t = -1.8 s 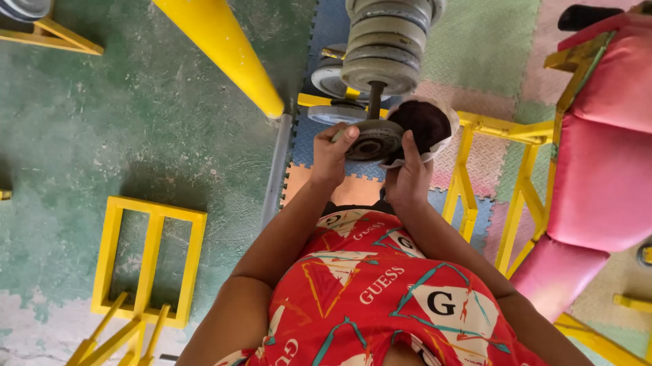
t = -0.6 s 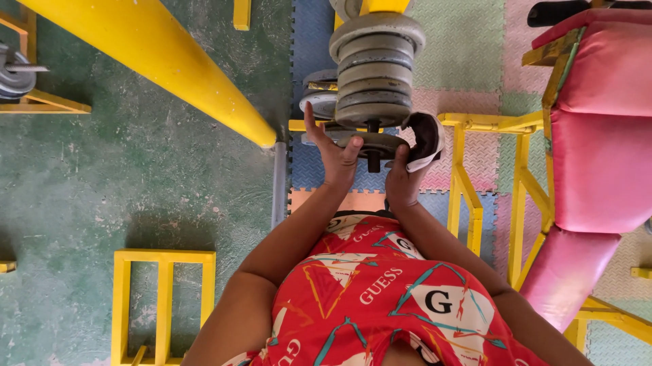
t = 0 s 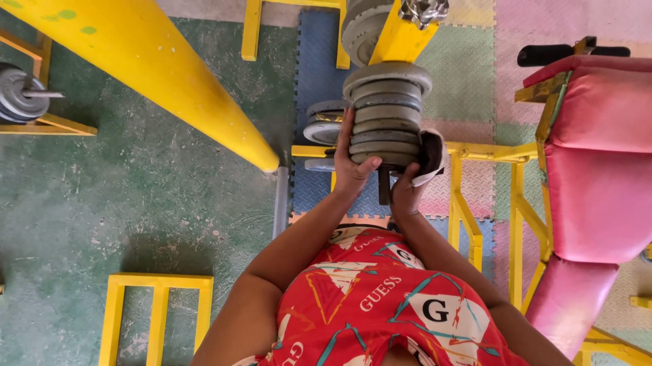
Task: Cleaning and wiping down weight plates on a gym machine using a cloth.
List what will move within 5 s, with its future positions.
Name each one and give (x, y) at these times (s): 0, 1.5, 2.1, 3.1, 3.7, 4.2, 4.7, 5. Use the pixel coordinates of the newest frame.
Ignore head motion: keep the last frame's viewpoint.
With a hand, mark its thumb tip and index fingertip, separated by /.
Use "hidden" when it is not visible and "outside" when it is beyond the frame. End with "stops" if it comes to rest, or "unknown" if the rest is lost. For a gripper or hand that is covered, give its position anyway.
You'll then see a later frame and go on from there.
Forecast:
white and dark purple cloth: (431, 156) (541, 171) (601, 194) (629, 93) outside outside outside outside
left hand: (378, 161)/(350, 109) (544, 203)/(536, 165) (619, 228)/(608, 192) (609, 103)/(602, 70) (572, 21)/outside outside outside outside
right hand: (414, 163)/(431, 149) (540, 182)/(555, 162) (608, 210)/(603, 193) (627, 104)/(645, 83) (592, 14)/outside outside outside outside

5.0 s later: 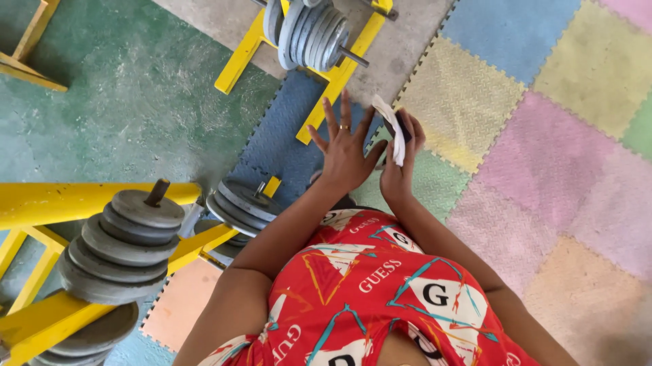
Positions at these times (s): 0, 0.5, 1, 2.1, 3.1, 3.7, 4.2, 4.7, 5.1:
white and dark purple cloth: (392, 128) (411, 12) outside outside outside outside outside outside outside
left hand: (382, 145)/(371, 109) (390, 21)/outside outside outside outside outside outside outside outside
right hand: (392, 142)/(403, 116) (412, 28)/outside outside outside outside outside outside outside outside

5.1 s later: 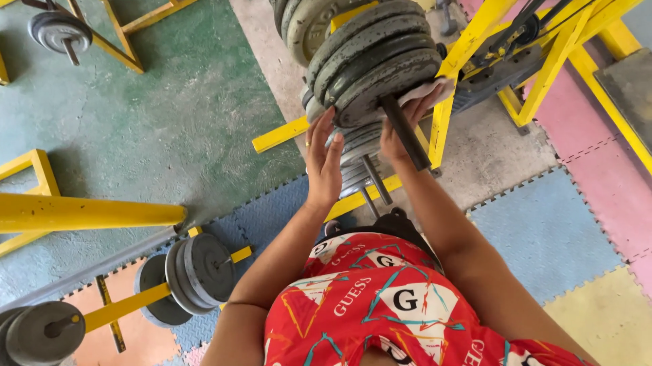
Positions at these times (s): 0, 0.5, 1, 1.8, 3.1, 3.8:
white and dark purple cloth: (426, 95) (405, 67) (358, 66) (360, 138) (445, 65) (460, 91)
large chipped gray weight plate: (388, 90) (388, 90) (388, 90) (388, 90) (388, 88) (401, 111)
left hand: (340, 137)/(331, 111) (322, 123)/(332, 110) (303, 121)/(320, 115) (325, 121)/(330, 115) (353, 120)/(333, 120) (376, 135)/(346, 140)
right hand: (387, 110)/(425, 86) (395, 93)/(388, 76) (363, 94)/(341, 68) (368, 137)/(362, 123) (425, 89)/(452, 48) (439, 110)/(463, 76)

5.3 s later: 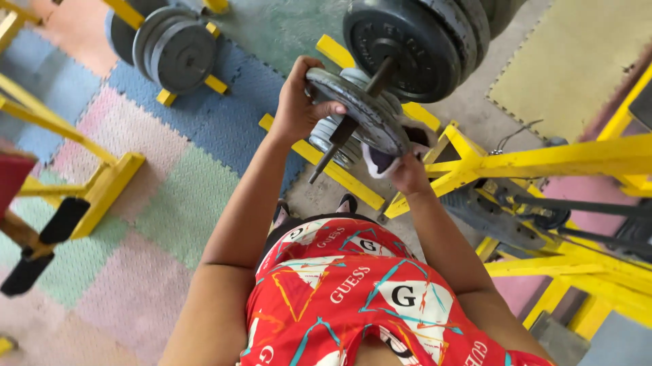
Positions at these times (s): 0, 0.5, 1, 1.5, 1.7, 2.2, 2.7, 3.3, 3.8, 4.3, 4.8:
white and dark purple cloth: (392, 155) (402, 126) (414, 93) (288, 59) (313, 70) (376, 98) hidden hidden (383, 89) (289, 65) (430, 151)
left hand: (345, 108)/(322, 69) (341, 109)/(318, 69) (344, 114)/(318, 63) (339, 115)/(252, 51) (330, 110)/(243, 36) (325, 112)/(310, 38) (329, 109)/(322, 39) (328, 111)/(313, 50) (324, 118)/(298, 36) (329, 113)/(255, 30) (321, 113)/(313, 62)
right hand: (406, 144)/(392, 124) (375, 125)/(362, 114) (429, 122)/(415, 109) (283, 62)/(285, 95) (271, 70)/(271, 94) (391, 127)/(389, 123) (388, 135)/(370, 140) (372, 124)/(357, 115) (402, 117)/(396, 125) (274, 56)/(286, 97) (430, 165)/(430, 157)

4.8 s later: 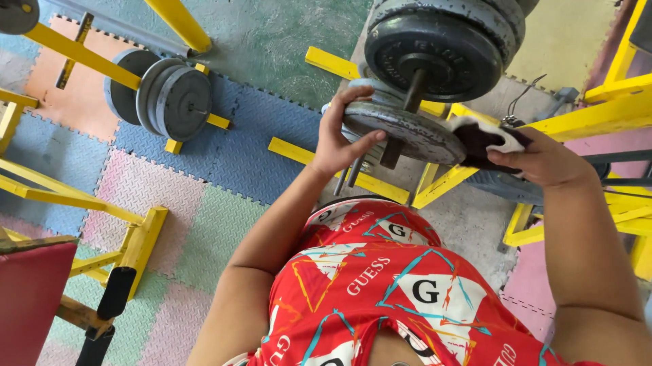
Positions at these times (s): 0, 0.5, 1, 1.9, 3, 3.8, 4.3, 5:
white and dark purple cloth: (487, 142) (424, 51) (444, 92) (462, 36) (414, 98) (510, 76) (504, 81) (481, 68)
black weight plate: (433, 58) (433, 58) (433, 58) (433, 58) (433, 58) (438, 58) (429, 63) (415, 55)
left hand: (381, 136)/(365, 89) (380, 49)/(380, 4) (393, 58)/(396, 7) (366, 61)/(381, 13) (352, 38)/(372, 26) (363, 36)/(371, 29) (387, 62)/(384, 37) (396, 69)/(408, 36)
right hand: (492, 156)/(487, 148) (420, 62)/(406, 39) (428, 120)/(425, 99) (454, 72)/(439, 46) (426, 119)/(409, 97) (493, 93)/(519, 67) (480, 92)/(509, 77) (468, 92)/(487, 47)

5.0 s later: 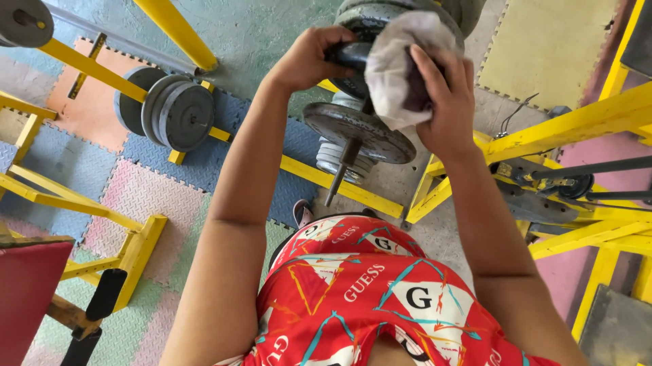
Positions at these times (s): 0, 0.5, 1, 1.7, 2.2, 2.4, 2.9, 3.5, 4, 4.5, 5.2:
white and dark purple cloth: (407, 69) (432, 107) (349, 27) (443, 94) (424, 76) (415, 68) (393, 46) (305, 56) (447, 102) (441, 103) (429, 105)
large chipped gray weight plate: (359, 132) (359, 132) (359, 132) (371, 134) (370, 133) (370, 133) (359, 128) (366, 144) stops
black weight plate: (367, 63) (381, 88) (391, 91) (404, 84) (406, 78) (403, 78) (368, 64) (356, 71) (361, 76) (367, 76) (365, 93)
left hand: (351, 76)/(359, 47) (354, 85)/(365, 58) (382, 150)/(329, 25) (387, 139)/(379, 49) (386, 136)/(382, 43) (382, 138)/(381, 45) (336, 121)/(304, 24) (316, 116)/(276, 47) (322, 125)/(327, 54) (323, 121)/(323, 49) (326, 130)/(328, 73)
right hand: (402, 92)/(407, 50) (416, 124)/(434, 96) (358, 48)/(365, 67) (452, 111)/(438, 94) (385, 77)/(355, 77) (408, 98)/(386, 87) (421, 54)/(404, 52) (301, 62)/(310, 82) (458, 114)/(454, 111) (399, 99)/(386, 96) (406, 176)/(417, 95)

